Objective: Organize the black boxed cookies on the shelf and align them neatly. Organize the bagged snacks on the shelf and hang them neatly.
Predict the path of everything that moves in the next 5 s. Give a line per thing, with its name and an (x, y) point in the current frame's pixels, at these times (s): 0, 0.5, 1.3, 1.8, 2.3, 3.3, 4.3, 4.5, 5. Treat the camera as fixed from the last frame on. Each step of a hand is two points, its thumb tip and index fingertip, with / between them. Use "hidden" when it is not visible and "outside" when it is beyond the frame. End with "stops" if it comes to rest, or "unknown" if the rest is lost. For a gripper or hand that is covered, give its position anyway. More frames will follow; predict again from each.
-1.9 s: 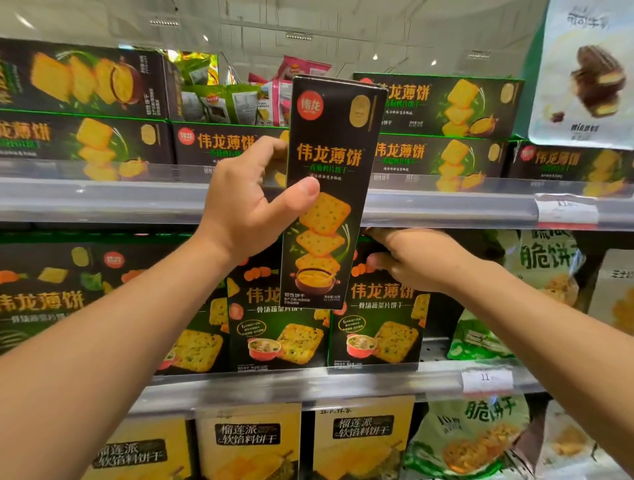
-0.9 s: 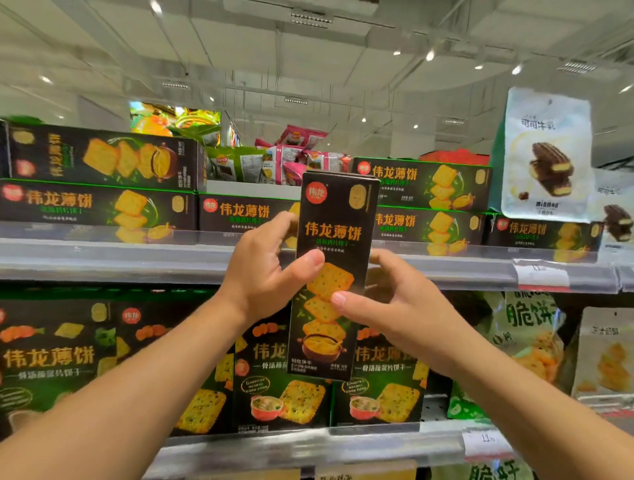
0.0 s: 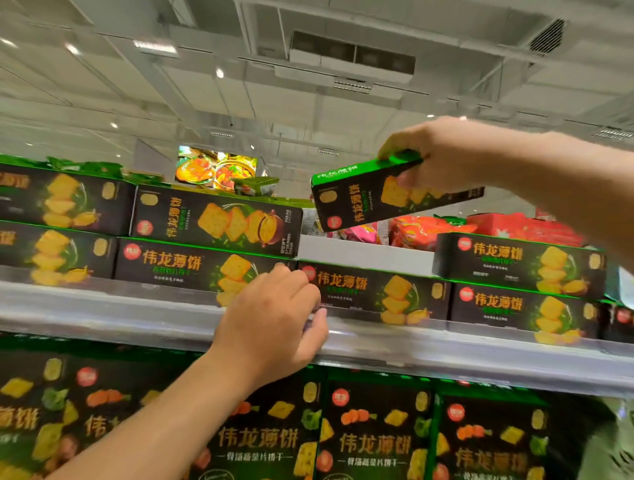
slim black cracker box: (396, 190) (376, 236) (361, 241) (361, 241) (361, 241) hidden hidden hidden hidden
left hand: (322, 309)/(309, 312) (319, 311)/(306, 313) (323, 313)/(312, 315) (579, 419)/(580, 375) outside/(623, 339) outside outside outside outside
right hand: (396, 172)/(377, 153) (380, 223)/(368, 210) (470, 330)/(449, 278) outside outside outside outside outside outside

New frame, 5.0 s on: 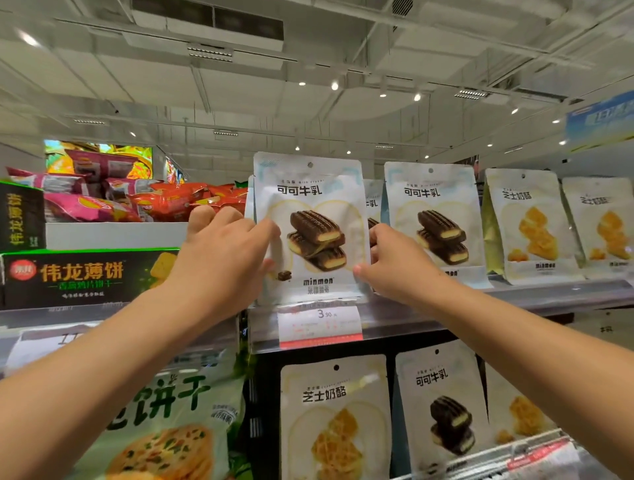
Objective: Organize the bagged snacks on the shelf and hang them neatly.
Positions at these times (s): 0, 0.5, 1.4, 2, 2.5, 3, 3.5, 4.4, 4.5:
white cheese cracker pouch: (335, 421) (335, 421) (332, 433) (419, 445) outside outside outside outside outside
white chocolate wafer pouch: hidden hidden hidden (618, 354) (618, 354) (618, 354) (618, 354) outside outside
left hand: (276, 256)/(275, 232) (334, 410)/(338, 407) (294, 404)/(299, 406) (384, 402)/(389, 403) outside outside outside outside/(619, 321) outside
right hand: (356, 264)/(359, 248) (391, 313)/(381, 293) (401, 347)/(392, 305) (464, 407)/(462, 385) outside outside outside outside outside

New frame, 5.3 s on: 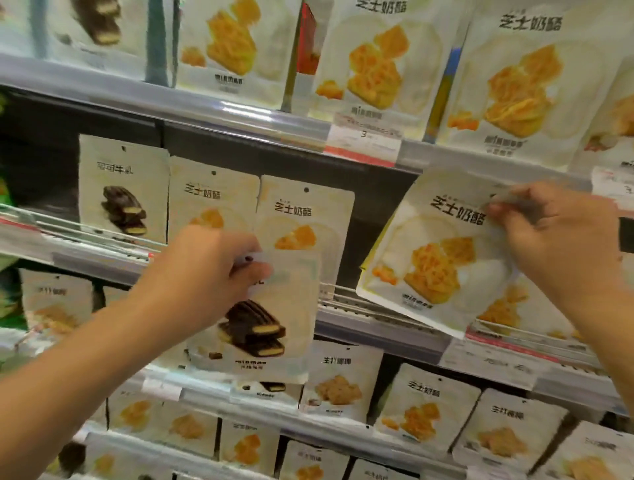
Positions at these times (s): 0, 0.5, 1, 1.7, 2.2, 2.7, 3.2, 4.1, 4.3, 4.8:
white cheese cracker pouch: (441, 252) (403, 255) (400, 236) (396, 260) (408, 254) (399, 252) (396, 252) (394, 261) (394, 261) hidden
white chocolate wafer pouch: (258, 317) (237, 339) (254, 353) (285, 349) (267, 364) (304, 348) (303, 353) (261, 361) (181, 369) outside
left hand: (271, 261)/(261, 250) (247, 285)/(232, 293) (266, 292)/(250, 301) (298, 295)/(286, 303) (281, 305)/(269, 310) (318, 300)/(305, 307) (318, 302)/(304, 311) (266, 304)/(259, 308) (144, 335)/(96, 276) outside
right hand: (494, 204)/(489, 199) (441, 200)/(434, 197) (422, 193)/(428, 188) (408, 220)/(412, 196) (304, 327)/(296, 302) (409, 208)/(413, 192) (411, 208)/(415, 206) (274, 311)/(270, 306) (191, 304)/(192, 300) outside

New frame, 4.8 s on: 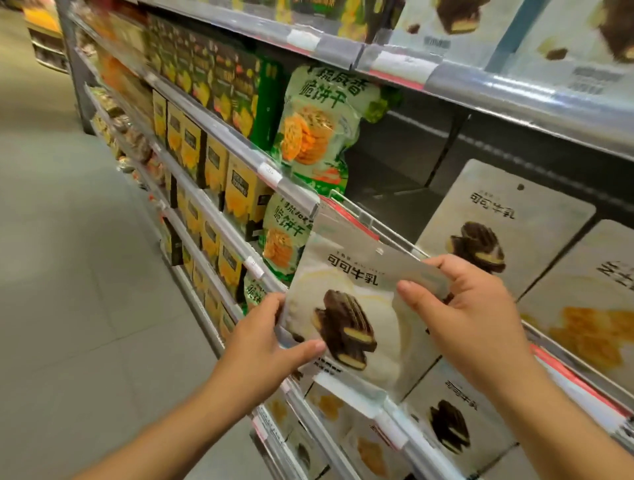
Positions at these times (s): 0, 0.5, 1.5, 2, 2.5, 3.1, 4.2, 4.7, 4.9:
white chocolate wafer pouch: (357, 312) (387, 147) (392, 179) (383, 187) stops
white coconut cracker pouch: (332, 295) (332, 295) (332, 295) (332, 295) (333, 302) (315, 320) outside hidden outside
left hand: (327, 345)/(307, 309) (366, 164)/(351, 151) (339, 177)/(345, 167) (319, 268)/(313, 261) (318, 270)/(324, 259) (308, 280)/(296, 288) outside outside outside
right hand: (399, 283)/(402, 278) (415, 125)/(420, 117) (403, 156)/(418, 133) (350, 232)/(373, 211) (350, 237)/(371, 214) (313, 314)/(330, 299) unknown

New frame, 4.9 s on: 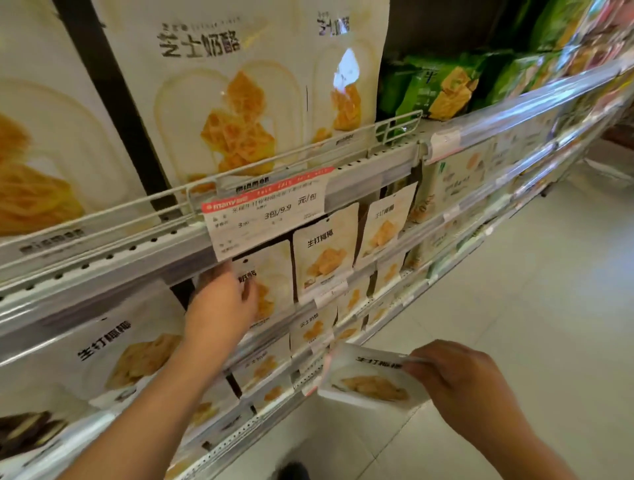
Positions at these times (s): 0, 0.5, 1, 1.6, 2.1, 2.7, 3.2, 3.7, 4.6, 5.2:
white coconut cracker pouch: (371, 378) (368, 330) (290, 315) (245, 288) (243, 285) (249, 284) stops
white cheese cracker pouch: (263, 287) (253, 302) (192, 454) outside outside outside outside outside outside outside
left hand: (252, 277)/(228, 256) (240, 288)/(236, 292) (160, 468)/(160, 468) outside outside outside outside outside outside outside
right hand: (411, 370)/(409, 374) (390, 305)/(391, 306) (299, 281)/(302, 283) (261, 257)/(276, 265) (241, 255)/(256, 250) outside/(156, 453) outside unknown

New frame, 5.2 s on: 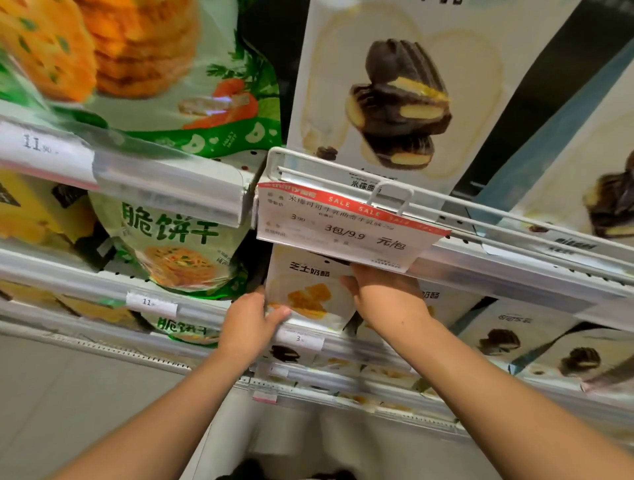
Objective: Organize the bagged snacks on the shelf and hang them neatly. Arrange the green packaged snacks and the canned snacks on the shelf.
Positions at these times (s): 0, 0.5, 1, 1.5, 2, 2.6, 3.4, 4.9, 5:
left hand: (288, 305)/(274, 299) (289, 352)/(296, 351) outside outside outside outside outside outside outside
right hand: (345, 276)/(349, 278) (487, 422)/(478, 408) outside outside outside outside outside outside outside

